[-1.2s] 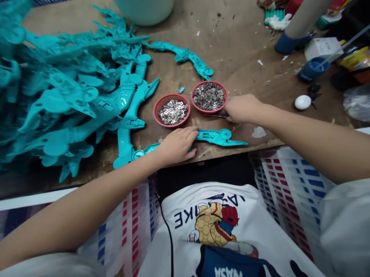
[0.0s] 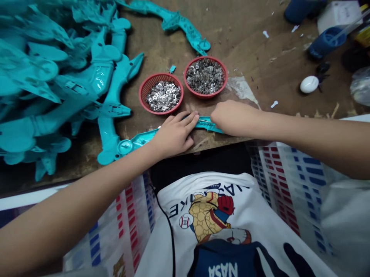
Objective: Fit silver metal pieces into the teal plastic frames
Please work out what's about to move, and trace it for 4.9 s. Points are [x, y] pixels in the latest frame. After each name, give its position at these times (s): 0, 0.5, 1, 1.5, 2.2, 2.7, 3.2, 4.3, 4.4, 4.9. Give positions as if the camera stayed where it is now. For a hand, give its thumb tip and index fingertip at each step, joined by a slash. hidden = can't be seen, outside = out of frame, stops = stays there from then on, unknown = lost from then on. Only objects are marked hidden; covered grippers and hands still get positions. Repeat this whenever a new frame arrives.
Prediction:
teal plastic frame: [201, 124] [204, 123] [203, 124] [200, 123] outside [255, 12] stops
teal plastic frame: [171, 20] [171, 20] [171, 20] [171, 20] [171, 20] [169, 22] outside [194, 121] [194, 120] [194, 124]
thin metal tool: [205, 121] [215, 98] [207, 105] [204, 110] [208, 100] stops
left hand: [189, 137]/[198, 117] [191, 137]/[201, 119] [190, 137]/[201, 119] [192, 138]/[198, 121] [198, 142]/[208, 139] [195, 142]/[192, 142] [206, 164]/[209, 161] [186, 132]/[190, 121] [186, 130]/[189, 117] [174, 108]/[170, 112]
right hand: [213, 128]/[216, 124] [207, 113]/[207, 112] [207, 117]/[202, 116] [215, 109]/[214, 109] [296, 30]/outside [189, 52]/[194, 23] [255, 7]/outside [205, 79]/[203, 82] [206, 78]/[204, 81] [207, 81]/[206, 83]

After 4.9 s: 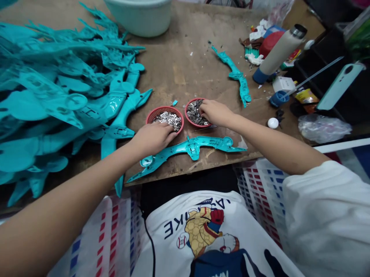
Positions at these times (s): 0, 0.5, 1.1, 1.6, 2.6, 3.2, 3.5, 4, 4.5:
small silver metal piece: hidden hidden hidden [212, 128] [213, 138] [196, 141] [199, 145] [198, 146] [200, 142]
left hand: [176, 134]/[170, 136] [164, 129]/[167, 131] [165, 128]/[165, 132] [166, 125]/[171, 119] [175, 132]/[175, 130] [195, 146]/[188, 137] [201, 151]/[197, 147] [196, 150]/[198, 149] [197, 146]/[200, 147]
right hand: [203, 114]/[201, 115] [206, 111]/[203, 110] [211, 115]/[206, 114] [217, 131]/[209, 131] [217, 141]/[215, 142] [199, 141]/[191, 141] [197, 145]/[195, 147] [196, 146]/[196, 149] [197, 140]/[198, 142]

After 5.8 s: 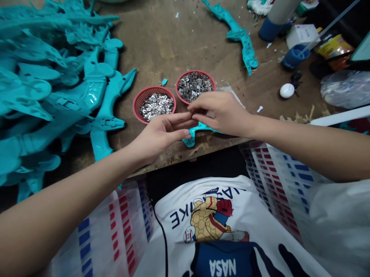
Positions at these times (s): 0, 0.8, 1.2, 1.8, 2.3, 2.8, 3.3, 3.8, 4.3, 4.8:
teal plastic frame: [191, 134] [194, 128] [195, 128] [196, 128] [197, 129] [195, 127] [200, 127] [199, 127] [204, 128] [204, 129]
thin metal tool: hidden hidden hidden hidden [201, 109] [204, 118] [208, 126] [208, 125] [208, 105] [206, 110]
left hand: [199, 134]/[202, 116] [186, 148]/[197, 140] [186, 148]/[197, 139] [186, 148]/[196, 139] [185, 150]/[196, 137] [187, 147]/[193, 134] [188, 146]/[191, 138] [190, 144]/[195, 134] [189, 146]/[201, 136] [190, 146]/[199, 139]
right hand: [194, 116]/[188, 117] [203, 124]/[204, 129] [205, 126]/[202, 130] [203, 125]/[203, 128] [212, 109]/[212, 106] [217, 121]/[217, 120] [217, 125]/[217, 125] [218, 126]/[219, 127] [205, 116]/[202, 114] [205, 119]/[201, 118]

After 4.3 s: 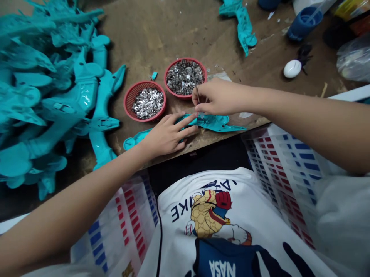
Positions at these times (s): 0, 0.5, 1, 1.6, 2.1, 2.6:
teal plastic frame: [198, 122] [198, 122] [197, 122] [193, 122] outside outside
thin metal tool: [198, 96] [196, 101] [203, 100] [204, 104] [205, 108] [205, 108]
left hand: [185, 140]/[197, 129] [185, 141]/[195, 132] [185, 141]/[194, 130] [184, 140]/[194, 129] [167, 126]/[174, 116] [167, 130]/[170, 127]
right hand: [197, 108]/[194, 107] [197, 112]/[193, 110] [213, 105]/[212, 104] [204, 132]/[197, 117] [243, 13]/outside [233, 26]/[248, 8]

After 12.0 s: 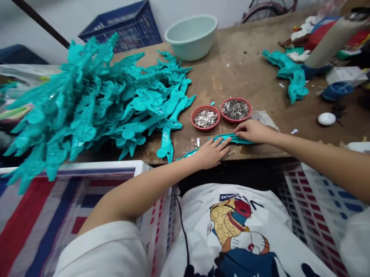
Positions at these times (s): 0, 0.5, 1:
right hand: [237, 133]/[233, 133] [234, 136]/[233, 137] [245, 106]/[241, 105]

